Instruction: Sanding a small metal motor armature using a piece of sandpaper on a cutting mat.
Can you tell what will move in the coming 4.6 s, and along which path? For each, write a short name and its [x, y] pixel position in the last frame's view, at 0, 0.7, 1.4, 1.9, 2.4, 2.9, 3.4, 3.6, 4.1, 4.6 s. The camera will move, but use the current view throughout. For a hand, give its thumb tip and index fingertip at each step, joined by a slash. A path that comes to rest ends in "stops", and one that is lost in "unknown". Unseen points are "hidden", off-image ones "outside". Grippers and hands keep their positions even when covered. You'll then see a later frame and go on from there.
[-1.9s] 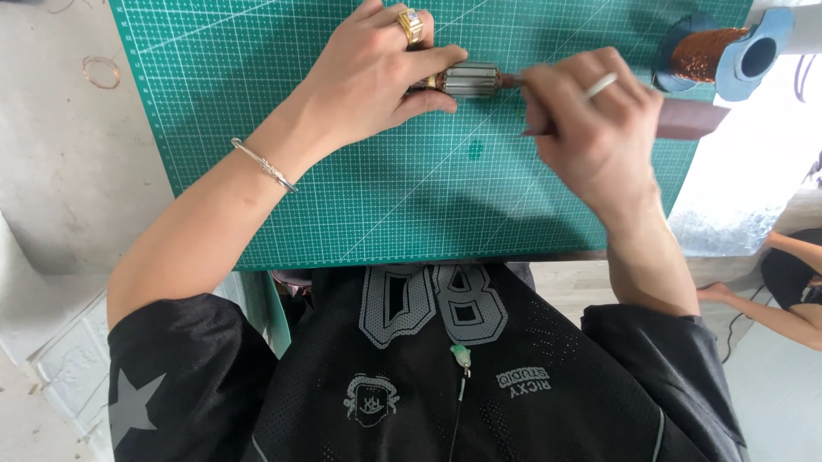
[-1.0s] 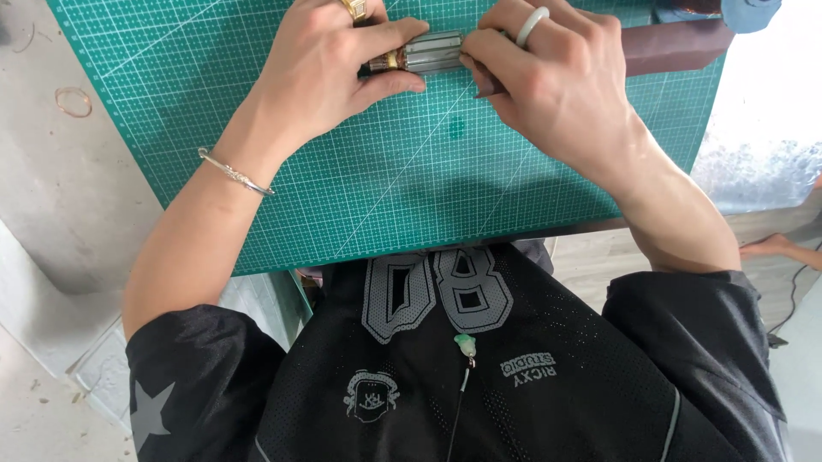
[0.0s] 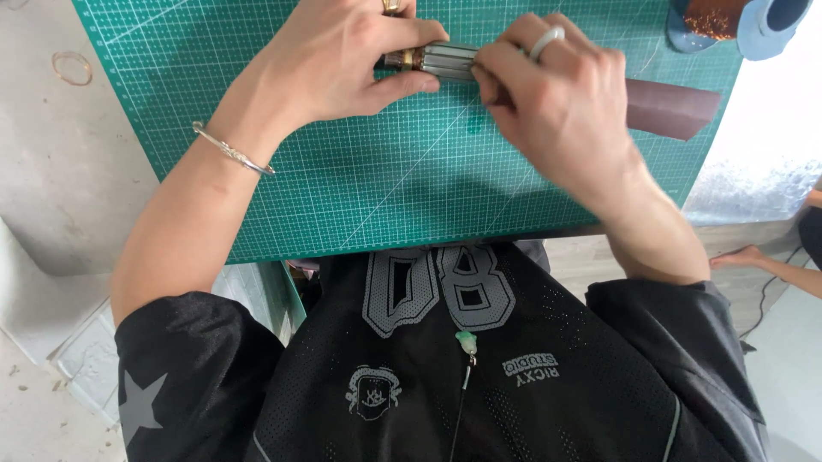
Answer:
metal motor armature: [447, 62] [440, 64] [442, 68] [443, 70] [440, 73] [444, 74] stops
folded maroon sandpaper: [646, 107] [506, 67] [506, 44] [500, 46] [499, 50] [501, 50] [536, 59] [546, 82] [516, 98] [502, 71]
right hand: [491, 54]/[494, 70] [474, 65]/[478, 60] [477, 61]/[480, 71] [477, 58]/[490, 71] [476, 62]/[491, 76] [477, 65]/[491, 70] [495, 68]/[497, 72] [510, 89]/[504, 92] [482, 95]/[482, 89] [483, 73]/[490, 77]

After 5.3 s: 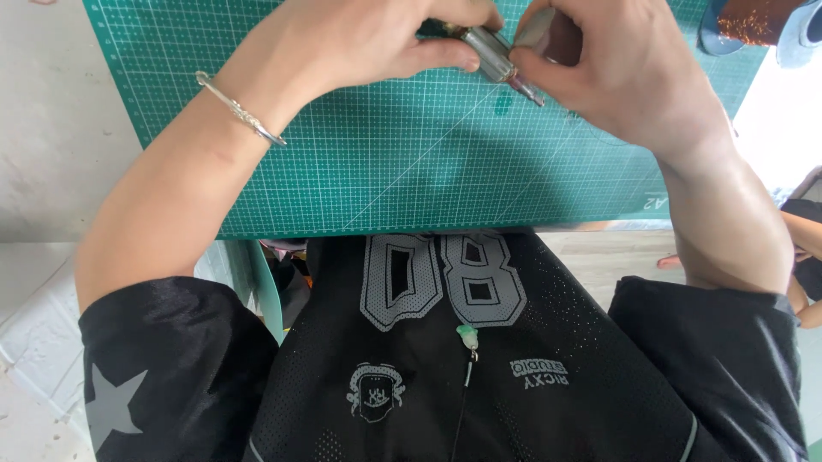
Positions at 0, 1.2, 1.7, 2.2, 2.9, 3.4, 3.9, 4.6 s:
metal motor armature: [488, 54] [494, 60] [495, 58] [501, 61] [494, 63] [502, 68] [493, 67] [486, 65]
folded maroon sandpaper: [556, 38] [558, 40] [556, 38] [546, 38] [531, 47] [587, 54] [627, 62] [686, 75]
left hand: [475, 66]/[480, 37] [479, 70]/[492, 38] [477, 70]/[494, 34] [496, 75]/[507, 38] [489, 73]/[504, 41] [494, 76]/[508, 42] [481, 77]/[502, 40] [486, 81]/[502, 47]
right hand: [528, 58]/[534, 56] [529, 60]/[537, 69] [538, 64]/[537, 62] [536, 69]/[539, 77] [515, 68]/[529, 75] [555, 74]/[556, 87] unknown

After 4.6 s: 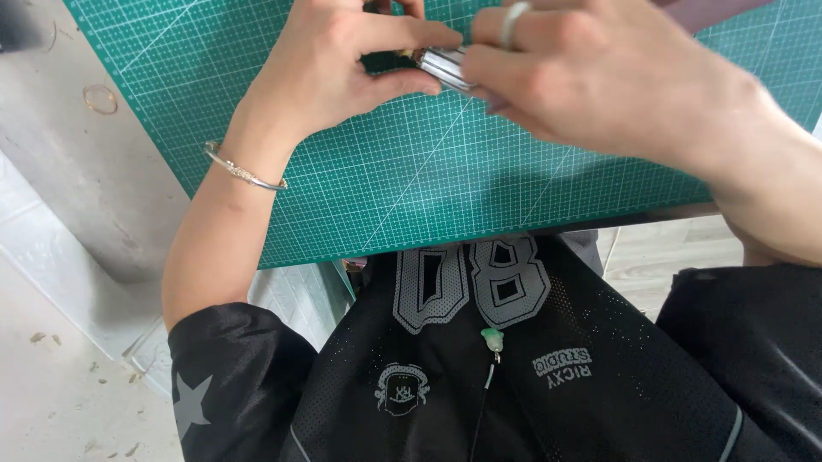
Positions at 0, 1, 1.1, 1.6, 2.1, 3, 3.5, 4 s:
metal motor armature: [443, 68] [452, 63] [453, 65] [456, 65] [453, 67] [464, 58] [466, 51] [469, 47]
folded maroon sandpaper: [687, 15] [512, 47] [520, 51] [558, 36] [626, 38] [753, 44] [712, 21] [720, 6]
left hand: [448, 84]/[455, 46] [443, 86]/[451, 42] [445, 87]/[454, 40] [437, 86]/[450, 31] [438, 88]/[448, 42] [459, 81]/[449, 37] [459, 76]/[444, 32] [458, 74]/[437, 35]
right hand: [464, 63]/[504, 65] [488, 64]/[493, 60] [495, 64]/[502, 64] [514, 61]/[530, 59] [602, 35]/[625, 25] [529, 49]/[558, 64] [503, 18]/[532, 52] [515, 18]/[543, 47]

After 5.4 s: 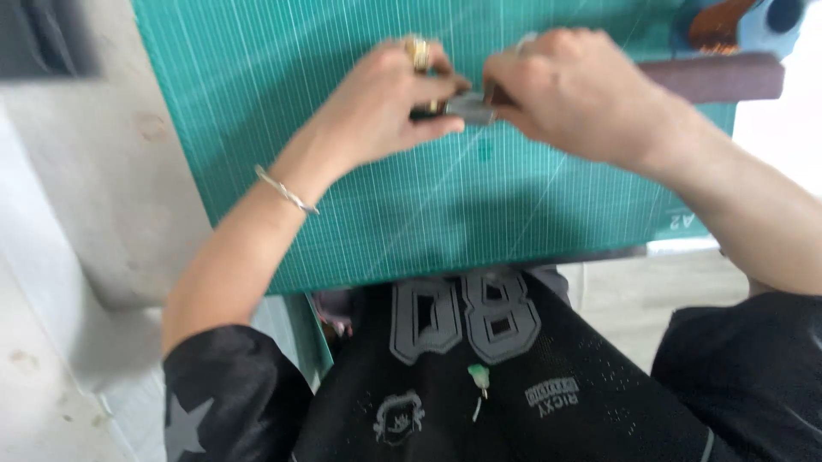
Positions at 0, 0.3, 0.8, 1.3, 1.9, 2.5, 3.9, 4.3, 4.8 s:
folded maroon sandpaper: [681, 81] [675, 83] [672, 90] [679, 91] [690, 103] [685, 96] [667, 88] stops
right hand: [482, 106]/[509, 93] [494, 103]/[513, 100] [491, 110]/[512, 102] [495, 111]/[514, 102] [502, 108]/[507, 109] [503, 107]/[514, 105] [507, 94]/[527, 111] [505, 90]/[514, 110] [510, 92]/[514, 113]

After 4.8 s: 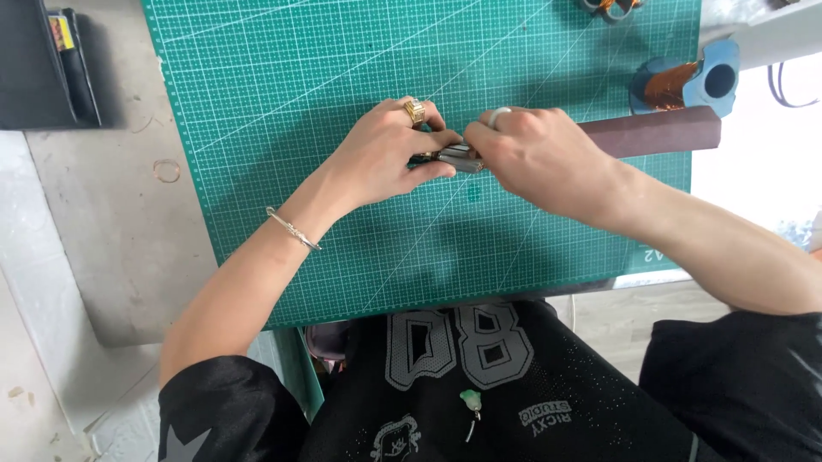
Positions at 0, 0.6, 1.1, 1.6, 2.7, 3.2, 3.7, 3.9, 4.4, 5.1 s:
folded maroon sandpaper: [629, 136] [636, 140] [634, 131] [633, 134] [629, 131] [573, 189] [645, 195] [647, 194] [608, 180] [533, 178]
right hand: [496, 136]/[500, 155] [477, 152]/[491, 148] [476, 155]/[495, 150] [493, 131]/[504, 153] [490, 140]/[503, 150] [541, 174]/[544, 172] [532, 171]/[537, 152] [531, 178]/[549, 153] [484, 182]/[484, 161] [512, 177]/[513, 157]

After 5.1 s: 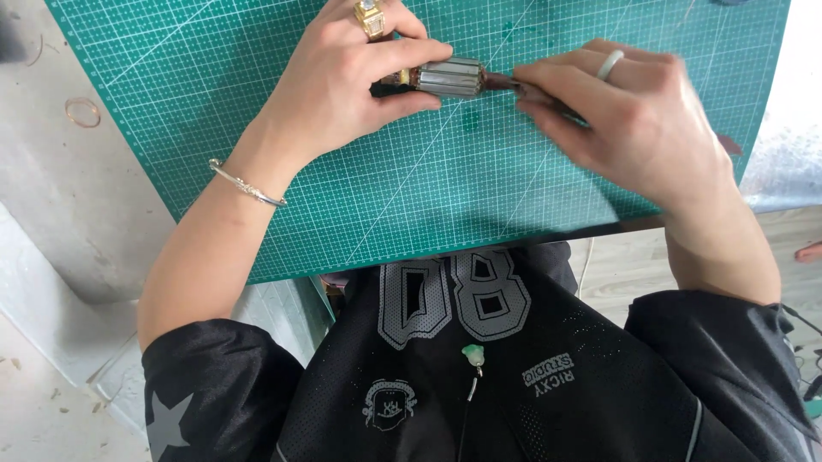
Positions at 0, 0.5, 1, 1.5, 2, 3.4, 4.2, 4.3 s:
folded maroon sandpaper: [552, 100] [544, 82] [541, 68] [535, 53] [526, 49] [526, 75] [682, 93] [673, 100]
right hand: [523, 100]/[526, 70] [502, 94]/[503, 57] [518, 83]/[538, 55] [554, 60]/[549, 29] [531, 67]/[536, 62] [498, 72]/[498, 68] [491, 72]/[515, 82] [495, 68]/[513, 88]

